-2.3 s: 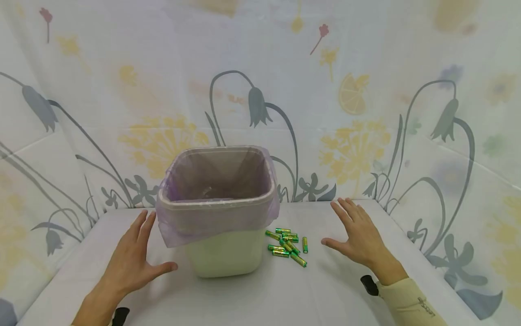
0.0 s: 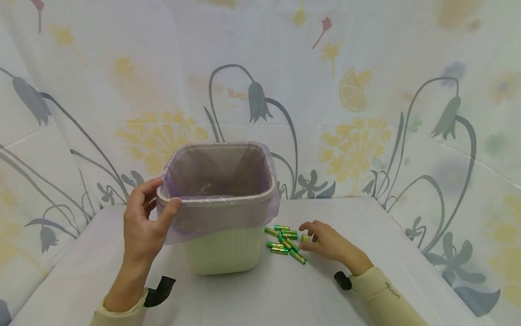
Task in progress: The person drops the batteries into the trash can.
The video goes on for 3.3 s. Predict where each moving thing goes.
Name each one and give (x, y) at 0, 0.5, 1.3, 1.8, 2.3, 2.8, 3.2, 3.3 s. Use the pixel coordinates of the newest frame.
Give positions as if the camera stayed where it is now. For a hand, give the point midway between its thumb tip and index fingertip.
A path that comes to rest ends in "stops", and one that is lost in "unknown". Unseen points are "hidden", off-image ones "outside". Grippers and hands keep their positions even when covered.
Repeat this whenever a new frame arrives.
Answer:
green and gold battery: (304, 239) (305, 240) (310, 241) (308, 240) (308, 237) (301, 204) (292, 171) (285, 162)
right hand: (301, 238) (302, 240) (309, 241) (309, 238) (310, 235) (303, 204) (295, 172) (288, 163)

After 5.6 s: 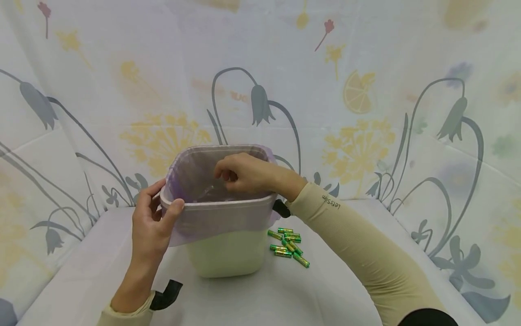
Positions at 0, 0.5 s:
right hand: (224, 181) (233, 173)

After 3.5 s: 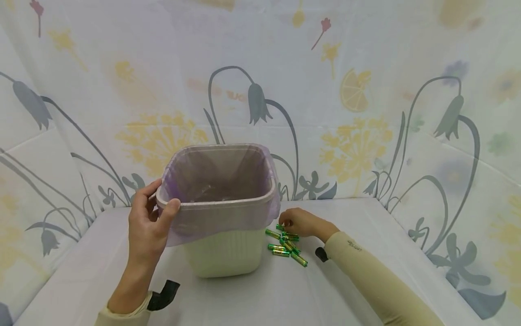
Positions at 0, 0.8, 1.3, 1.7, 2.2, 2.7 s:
green and gold battery: (282, 228) (283, 226) (284, 226) (287, 216) (292, 195) (288, 163)
right hand: (284, 227) (284, 225) (285, 224) (288, 215) (294, 193) (291, 163)

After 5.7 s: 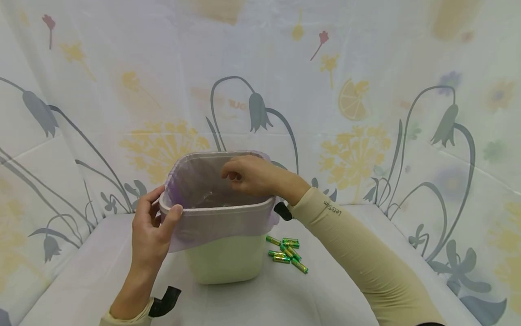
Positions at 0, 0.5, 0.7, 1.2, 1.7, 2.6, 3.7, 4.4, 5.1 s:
green and gold battery: (273, 240) (273, 240) (273, 240) (273, 240) (273, 240) (273, 240) (273, 238) (277, 233) (291, 216)
right hand: (230, 181) (252, 171) (265, 171) (281, 190) (279, 214) (274, 237) (274, 238) (278, 232) (292, 216)

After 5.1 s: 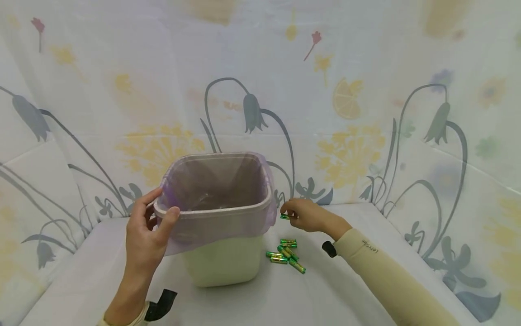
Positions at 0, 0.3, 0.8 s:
green and gold battery: (287, 216) (289, 200) (286, 173)
right hand: (288, 216) (291, 199) (289, 172)

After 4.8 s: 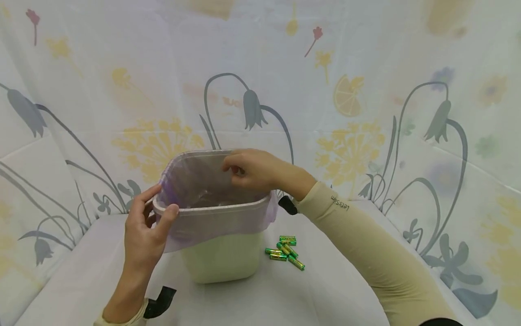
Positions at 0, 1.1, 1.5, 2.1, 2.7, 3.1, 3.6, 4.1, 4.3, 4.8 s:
right hand: (232, 174) (283, 181) (286, 204) (285, 226) (287, 237) stops

